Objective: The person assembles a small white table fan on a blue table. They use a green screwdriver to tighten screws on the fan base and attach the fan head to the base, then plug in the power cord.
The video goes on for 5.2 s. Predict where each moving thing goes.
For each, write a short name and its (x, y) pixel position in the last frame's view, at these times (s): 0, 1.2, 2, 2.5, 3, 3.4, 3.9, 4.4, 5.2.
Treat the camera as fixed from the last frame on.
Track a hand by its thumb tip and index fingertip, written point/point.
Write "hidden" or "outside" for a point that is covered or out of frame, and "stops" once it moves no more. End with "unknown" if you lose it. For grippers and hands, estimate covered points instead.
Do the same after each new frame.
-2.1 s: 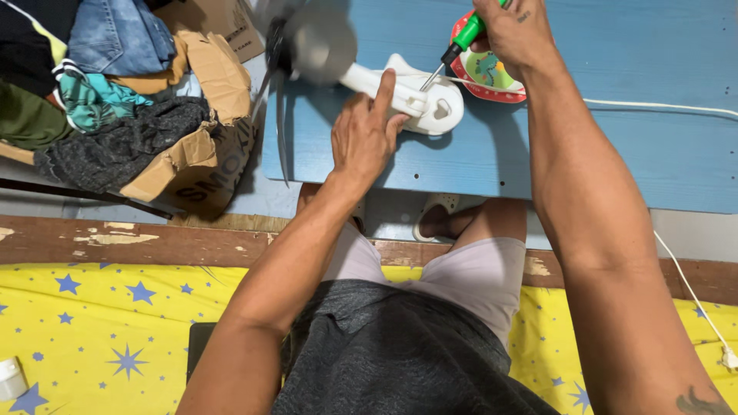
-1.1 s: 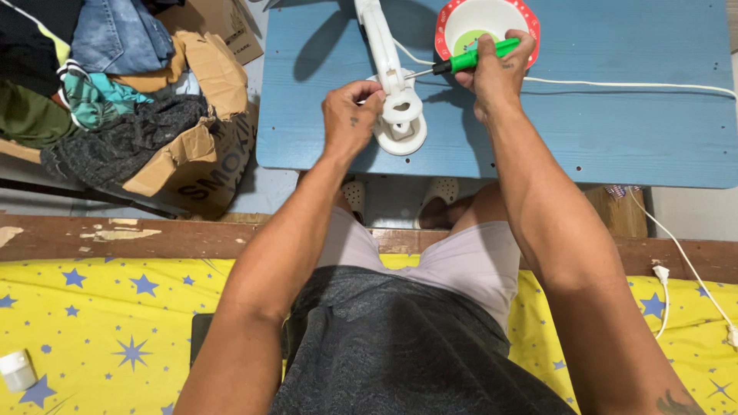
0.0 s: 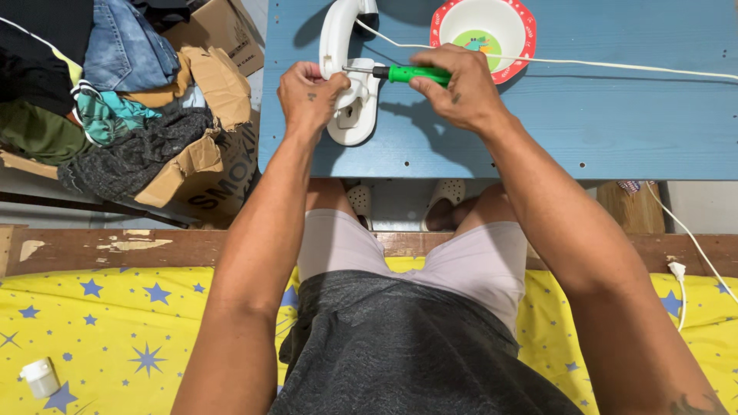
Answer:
white clip fan with gray blades: (338, 30) (337, 32) (353, 29) (364, 24) (370, 24) (378, 29) (389, 26) (392, 23) (401, 21)
green screwdriver: (406, 74) (404, 71) (426, 63) (441, 66) (444, 70) (456, 65) (467, 68) (469, 65) (485, 68)
left hand: (344, 81)/(328, 76) (347, 84)/(330, 78) (371, 85)/(348, 78) (384, 82)/(357, 73) (390, 81)/(364, 74) (377, 78)/(379, 76) (384, 74)/(382, 68) (388, 70)/(393, 43) (393, 61)/(406, 17)
right hand: (416, 80)/(418, 63) (417, 73)/(416, 62) (434, 77)/(440, 63) (444, 68)/(453, 62) (449, 77)/(455, 71) (464, 82)/(471, 60) (474, 83)/(479, 65) (475, 82)/(477, 68) (489, 88)/(486, 64)

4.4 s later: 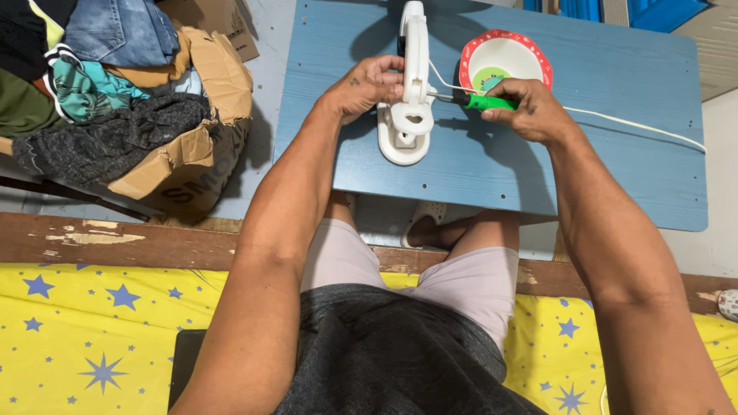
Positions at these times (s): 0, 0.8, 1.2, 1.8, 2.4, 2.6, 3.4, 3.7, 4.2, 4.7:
white clip fan with gray blades: (416, 51) (432, 52) (421, 58) (432, 58) (433, 51) (438, 58) (410, 64) (406, 49) (380, 37) (352, 27)
green screwdriver: (479, 101) (493, 107) (500, 103) (503, 113) (501, 113) (499, 110) (481, 114) (471, 108) (434, 105) (384, 77)
left hand: (407, 93)/(412, 69) (423, 88)/(433, 49) (424, 99)/(433, 66) (431, 101)/(442, 64) (420, 93)/(443, 61) (419, 98)/(446, 62) (405, 100)/(415, 78) (392, 84)/(390, 81) (368, 66)/(366, 71) (338, 73)/(321, 61)
right hand: (482, 118)/(484, 105) (495, 125)/(493, 104) (500, 120)/(501, 97) (506, 125)/(503, 110) (498, 131)/(507, 107) (496, 125)/(495, 106) (486, 129)/(501, 108) (476, 124)/(490, 107) (433, 121)/(451, 104) (398, 101)/(400, 75)

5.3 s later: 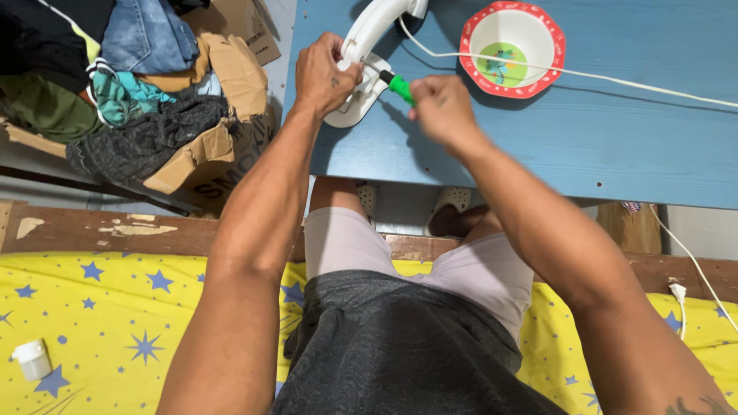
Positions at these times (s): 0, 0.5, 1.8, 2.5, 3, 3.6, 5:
white clip fan with gray blades: (371, 25) (367, 23) (369, 15) (370, 17) (373, 13) (371, 15) (401, 15)
green screwdriver: (399, 85) (395, 90) (390, 79) (394, 78) (404, 87) (396, 75) (461, 111)
left hand: (359, 68)/(344, 56) (359, 72)/(345, 58) (374, 63)/(360, 53) (380, 67)/(362, 51) (381, 66)/(369, 52) (381, 64)/(370, 51) (431, 66)/(397, 48)
right hand: (409, 89)/(411, 94) (404, 94)/(411, 88) (424, 98)/(429, 82) (436, 99)/(437, 82) (437, 88)/(439, 92) (435, 98)/(434, 74) (472, 133)/(479, 112)

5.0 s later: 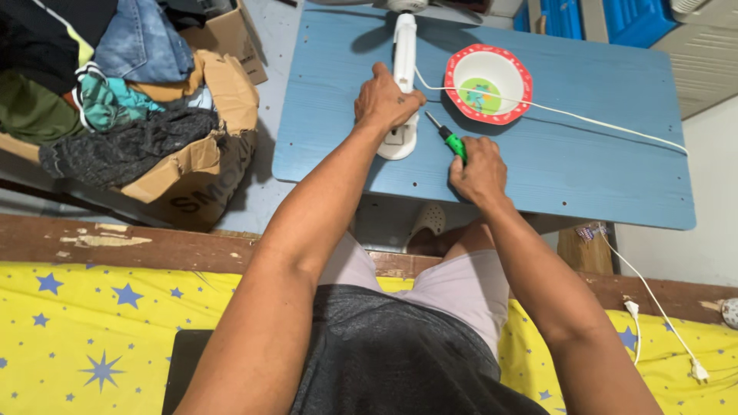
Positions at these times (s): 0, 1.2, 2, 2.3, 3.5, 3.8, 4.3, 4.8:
white clip fan with gray blades: (405, 55) (434, 95) stops
green screwdriver: (453, 142) (470, 162) stops
white power cord with plug: (617, 129) (610, 141) (577, 140) (570, 173) (455, 132) (478, 77) (431, 104) (473, 87)
left hand: (422, 99)/(391, 80) (432, 142)/(416, 91) (466, 58)/(462, 82) (415, 49)/(419, 71) (461, 51)/(458, 60) (480, 90)/(479, 90) (417, 29)/(427, 51) (471, 109)/(468, 37)
right hand: (457, 161)/(463, 142) (484, 136)/(487, 117) (506, 102)/(506, 111) (495, 151)/(498, 150) (481, 127)/(477, 119) (479, 68)/(483, 59) (458, 160)/(460, 149) (480, 82)/(496, 70)

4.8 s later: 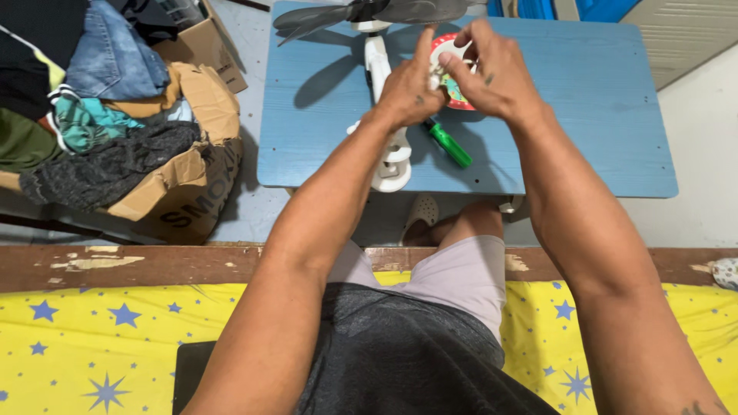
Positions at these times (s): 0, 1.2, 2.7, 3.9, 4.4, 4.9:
white power cord with plug: (438, 69) (451, 91) (459, 91) (449, 54) (461, 57) (455, 52)
left hand: (440, 91)/(430, 19) (423, 105)/(430, 100) (449, 80)/(433, 87) (447, 43)/(444, 48) (449, 47)/(444, 59) (439, 41)/(437, 49)
right hand: (444, 62)/(459, 50) (476, 80)/(474, 72) (469, 74)/(472, 66) (448, 120)/(443, 120) (510, 38)/(508, 34) (470, 67)/(460, 71)

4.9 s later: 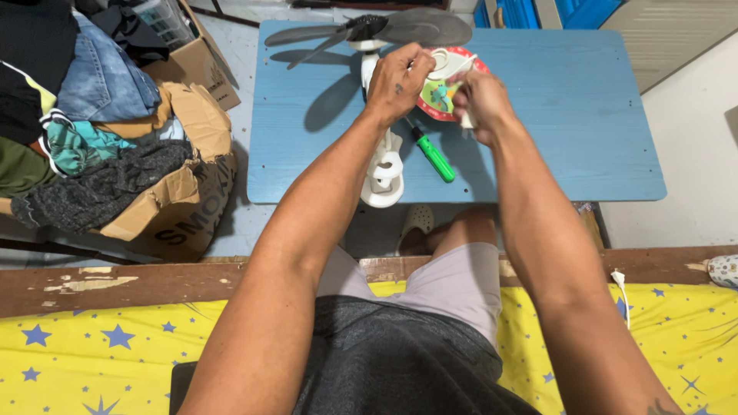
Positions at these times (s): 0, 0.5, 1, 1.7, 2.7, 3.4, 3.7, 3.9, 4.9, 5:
white power cord with plug: (445, 65) (444, 58) (444, 62) (442, 58) (443, 55) (437, 87) (442, 86) (439, 87) (434, 80) (431, 81)
left hand: (429, 54)/(427, 61) (425, 52)/(427, 63) (425, 56)/(424, 70) (427, 53)/(419, 77) (428, 52)/(430, 53) (431, 86)/(429, 80) (436, 82)/(432, 85) (436, 76)/(424, 85) (428, 63)/(428, 63) (428, 63)/(427, 61)
right hand: (461, 78)/(451, 82) (479, 95)/(474, 90) (467, 61)/(477, 61) (462, 59)/(472, 56) (445, 63)/(458, 53) (452, 69)/(450, 72) (453, 68)/(450, 71) (445, 72)/(446, 72) (445, 78)/(446, 59) (444, 75)/(442, 64)

